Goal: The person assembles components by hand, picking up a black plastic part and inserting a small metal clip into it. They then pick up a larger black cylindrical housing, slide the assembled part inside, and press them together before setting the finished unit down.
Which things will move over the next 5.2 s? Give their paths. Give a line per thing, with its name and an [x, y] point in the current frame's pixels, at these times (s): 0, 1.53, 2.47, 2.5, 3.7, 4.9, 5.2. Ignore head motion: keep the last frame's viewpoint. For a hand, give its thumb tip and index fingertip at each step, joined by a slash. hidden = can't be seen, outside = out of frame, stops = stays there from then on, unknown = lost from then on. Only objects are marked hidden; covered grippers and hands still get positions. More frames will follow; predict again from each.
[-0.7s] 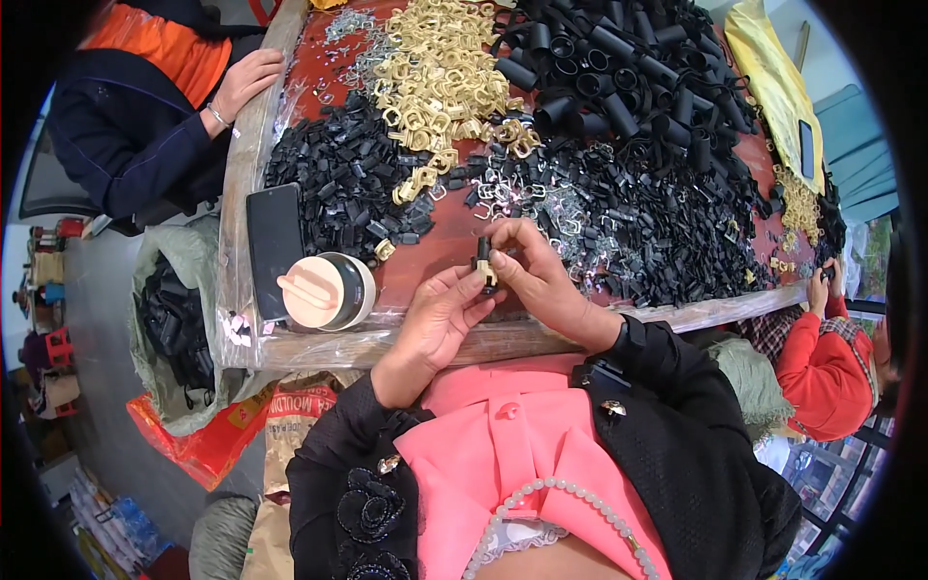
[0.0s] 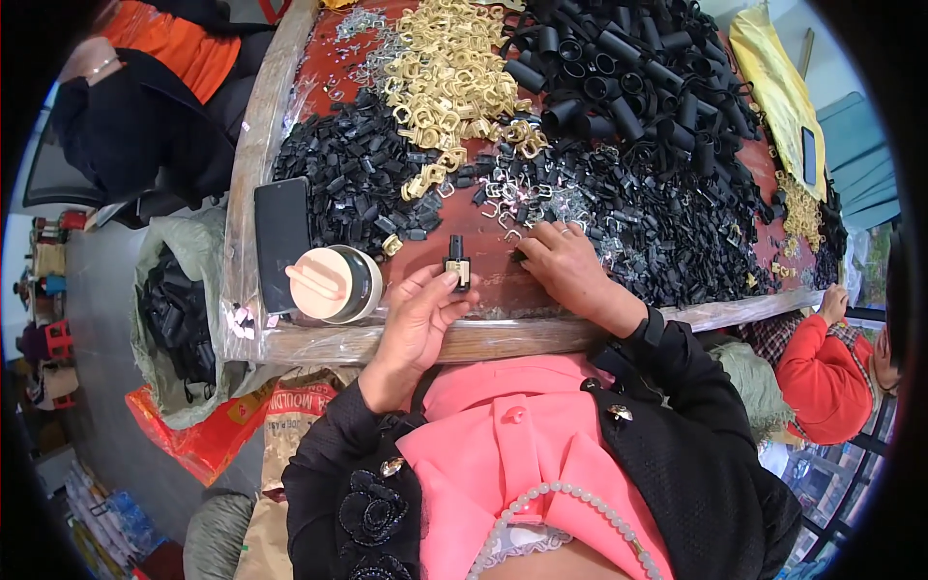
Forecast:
black and gold inner assembly: [457, 265] [489, 265] [475, 262] [475, 260] [469, 261] [454, 277] [455, 275]
small black plastic part: [518, 257] [498, 268] hidden hidden hidden hidden hidden
black cylindrical housing with strap: hidden hidden hidden hidden [569, 199] [502, 269] [501, 270]
left hand: [448, 276]/[461, 268] [479, 281]/[491, 262] [466, 274]/[477, 260] [466, 272]/[477, 259] [462, 272]/[465, 251] [454, 284]/[454, 264] [454, 283]/[454, 260]
right hand: [528, 263]/[524, 245] [500, 278]/[497, 253] [582, 135]/[578, 104] [589, 128]/[584, 98] [574, 213]/[581, 187] [510, 288]/[511, 261] [511, 289]/[508, 263]

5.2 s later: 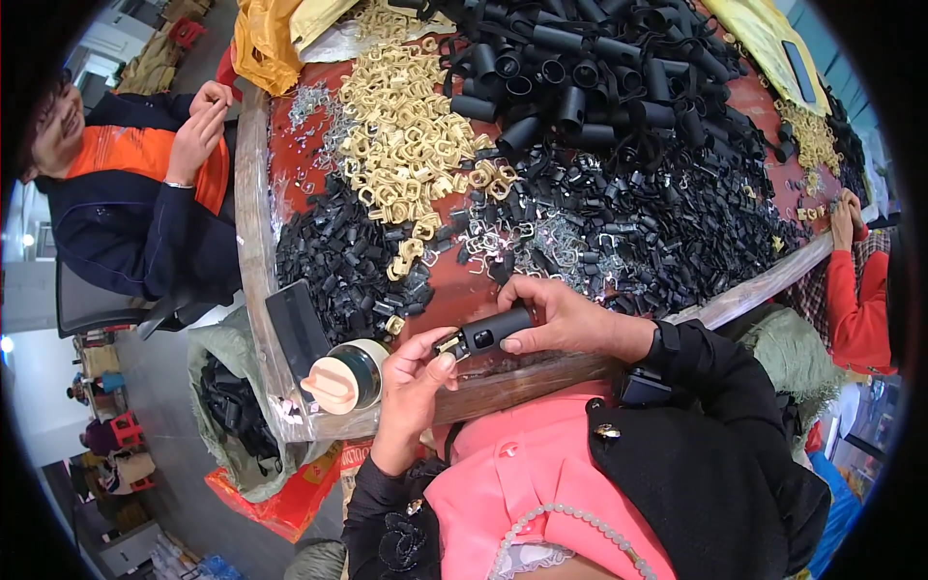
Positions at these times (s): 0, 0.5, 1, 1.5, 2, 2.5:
black cylindrical housing with strap: [496, 328] [503, 339] [512, 344] [506, 329] [501, 339] [505, 350]
left hand: [450, 355]/[450, 328] [460, 366]/[459, 337] [475, 362]/[474, 333] [477, 357]/[454, 300] [471, 357]/[432, 288] [480, 350]/[453, 286]
right hand: [507, 347]/[504, 317] [517, 362]/[509, 323] [513, 370]/[514, 327] [503, 356]/[506, 318] [505, 371]/[491, 309] [520, 414]/[443, 322]

